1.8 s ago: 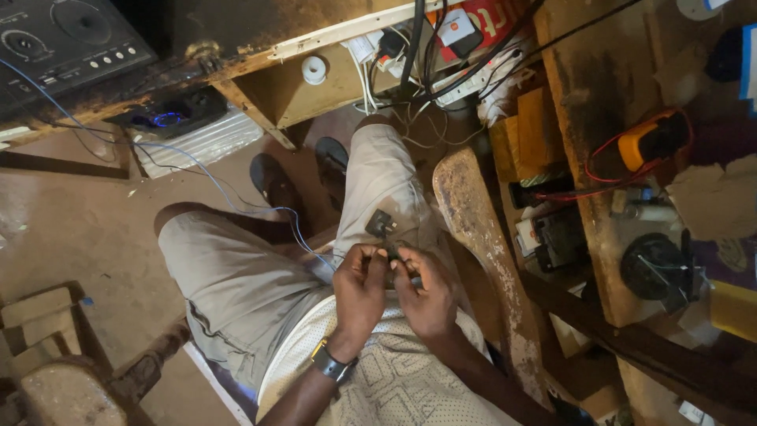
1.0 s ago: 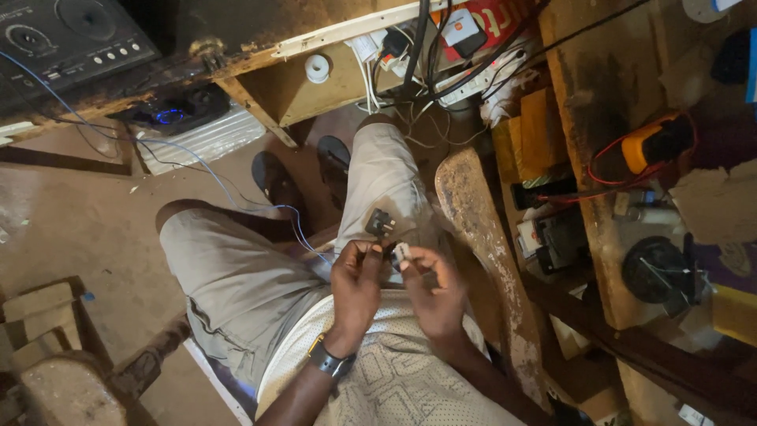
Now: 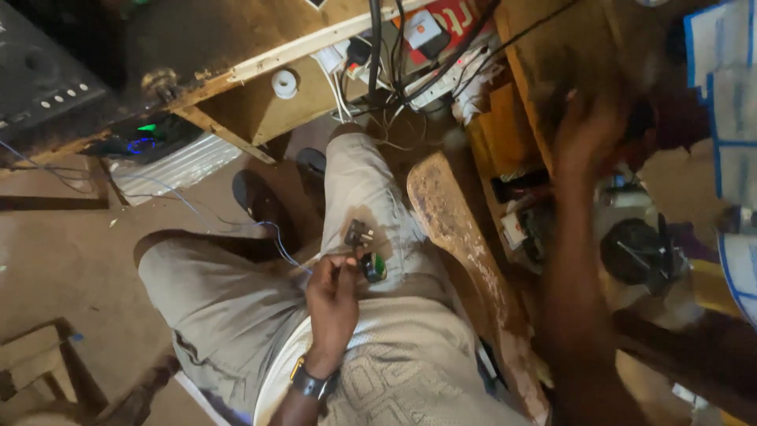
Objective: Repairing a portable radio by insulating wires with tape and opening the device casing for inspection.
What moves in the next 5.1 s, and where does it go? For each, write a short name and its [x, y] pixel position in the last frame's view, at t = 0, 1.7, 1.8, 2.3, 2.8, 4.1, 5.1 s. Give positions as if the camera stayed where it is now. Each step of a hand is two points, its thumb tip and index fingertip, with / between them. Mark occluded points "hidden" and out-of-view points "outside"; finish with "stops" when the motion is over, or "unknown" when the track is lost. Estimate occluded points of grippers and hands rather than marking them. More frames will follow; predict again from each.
power cord with black and red plug: [358, 237] [350, 233] [356, 245] [343, 268] [391, 265] [409, 282] [400, 295]
left hand: [349, 260]/[357, 271] [341, 251]/[346, 247] [348, 268]/[352, 277] [312, 279]/[326, 295] [306, 282]/[331, 280] [348, 299]/[333, 287] [325, 309]/[362, 321]

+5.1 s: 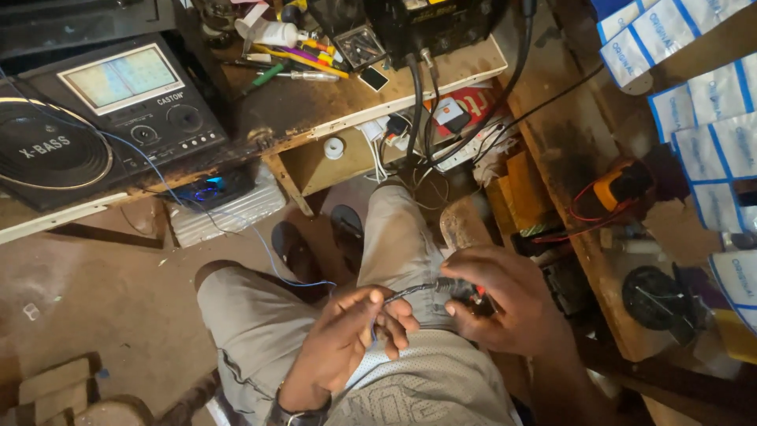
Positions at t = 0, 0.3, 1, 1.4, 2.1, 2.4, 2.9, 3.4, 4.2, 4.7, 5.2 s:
power cord with black and red plug: [442, 285] [442, 287] [444, 293] [449, 290] [441, 291] [440, 286] [437, 283] [436, 288] [438, 283] [420, 286] [399, 283]
left hand: [381, 295]/[407, 314] [387, 300]/[395, 310] [394, 308]/[399, 309] [381, 324]/[387, 304] [395, 326]/[400, 341] [390, 321]/[397, 336] [371, 319]/[388, 328] [378, 324]/[380, 332] [358, 324]/[362, 293] [375, 308]/[380, 299] [351, 314]/[361, 305]
right hand: [447, 303]/[445, 271] [446, 303]/[445, 270] [448, 309]/[444, 275] [453, 310]/[451, 270] [446, 303]/[448, 271] [444, 300]/[444, 268] [441, 298]/[442, 262] [437, 302]/[438, 267] [452, 300]/[435, 258] [428, 315]/[415, 263] [412, 305]/[413, 246]

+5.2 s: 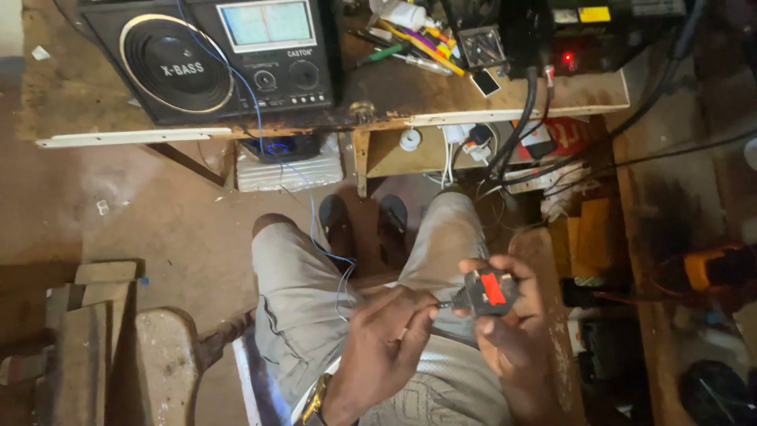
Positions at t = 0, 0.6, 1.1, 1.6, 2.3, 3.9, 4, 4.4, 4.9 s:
power cord with black and red plug: [479, 293] [684, 332] [625, 309] [615, 290] [454, 288] [709, 225] [737, 239] [486, 251] [399, 310]
left hand: [433, 310]/[439, 303] [343, 271]/[352, 261] outside outside [364, 260]/[364, 269] unknown
right hand: [482, 319]/[494, 261] [706, 363]/[666, 284] [656, 334]/[610, 278] [654, 312]/[607, 253] [485, 296]/[433, 274] [756, 237]/[728, 202] outside [483, 274]/[487, 231] [400, 339]/[402, 289]

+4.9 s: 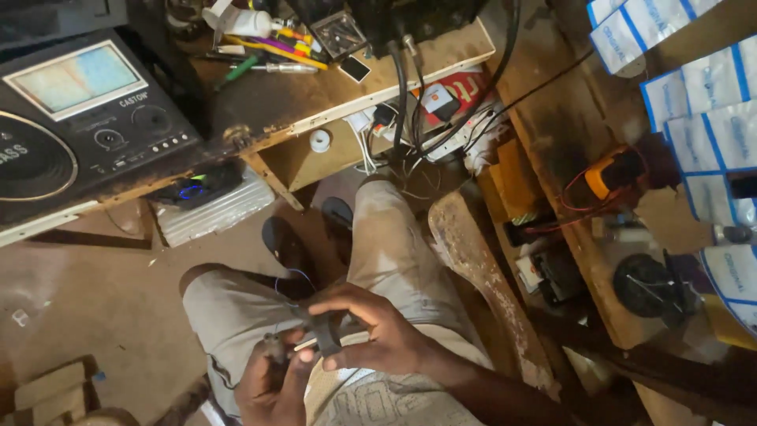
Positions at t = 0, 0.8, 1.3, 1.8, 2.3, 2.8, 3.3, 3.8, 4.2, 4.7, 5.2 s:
power cord with black and red plug: [322, 330] [424, 182] [423, 188] [422, 190] [421, 191] [422, 188] [424, 187] [422, 189] stops
left hand: [307, 350]/[299, 337] [219, 370]/[210, 363] [233, 355]/[245, 349] [235, 353]/[250, 350] [237, 355]/[250, 351] [239, 351]/[251, 348] [241, 352]/[257, 351] [240, 357]/[261, 333] stops
right hand: [321, 363]/[312, 311] [422, 195]/[430, 171] [427, 199]/[426, 176] [420, 204]/[425, 177] [420, 203]/[425, 178] [426, 199]/[428, 180] stops

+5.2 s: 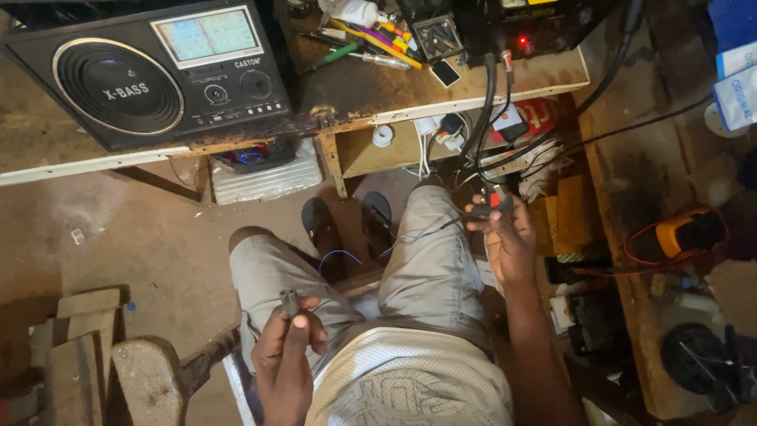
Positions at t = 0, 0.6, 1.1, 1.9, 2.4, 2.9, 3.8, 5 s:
power cord with black and red plug: [491, 206] [489, 207] [489, 209] [498, 205] [490, 198] [623, 165] [621, 228] [562, 224]
right hand: [495, 214]/[496, 195] [497, 214]/[496, 195] [501, 214]/[495, 198] [507, 214]/[508, 195] [490, 205]/[499, 186] [609, 170]/[642, 154] [589, 231]/[625, 225] [549, 229]/[550, 223]

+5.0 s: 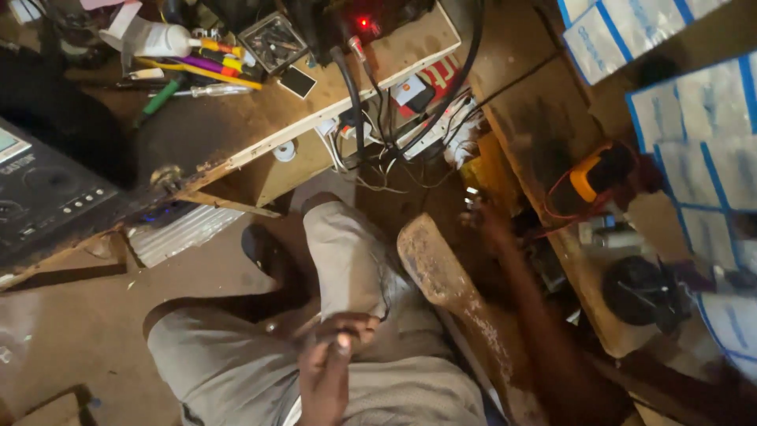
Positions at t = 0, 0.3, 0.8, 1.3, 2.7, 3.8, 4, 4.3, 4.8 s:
power cord with black and red plug: [475, 204] [453, 195] [367, 201] [431, 176] [448, 224] stops
left hand: [343, 339]/[360, 325] [351, 230]/[362, 234] [355, 187]/[367, 189] [396, 215]/[397, 231] [415, 205]/[400, 214] [406, 203]/[393, 214] [395, 209]/[394, 211] [400, 213]/[402, 212] [401, 213]/[403, 209]
right hand: [476, 200]/[476, 191] [452, 195]/[453, 192] [462, 177]/[478, 174] [480, 191]/[499, 180] [442, 234]/[469, 206] stops

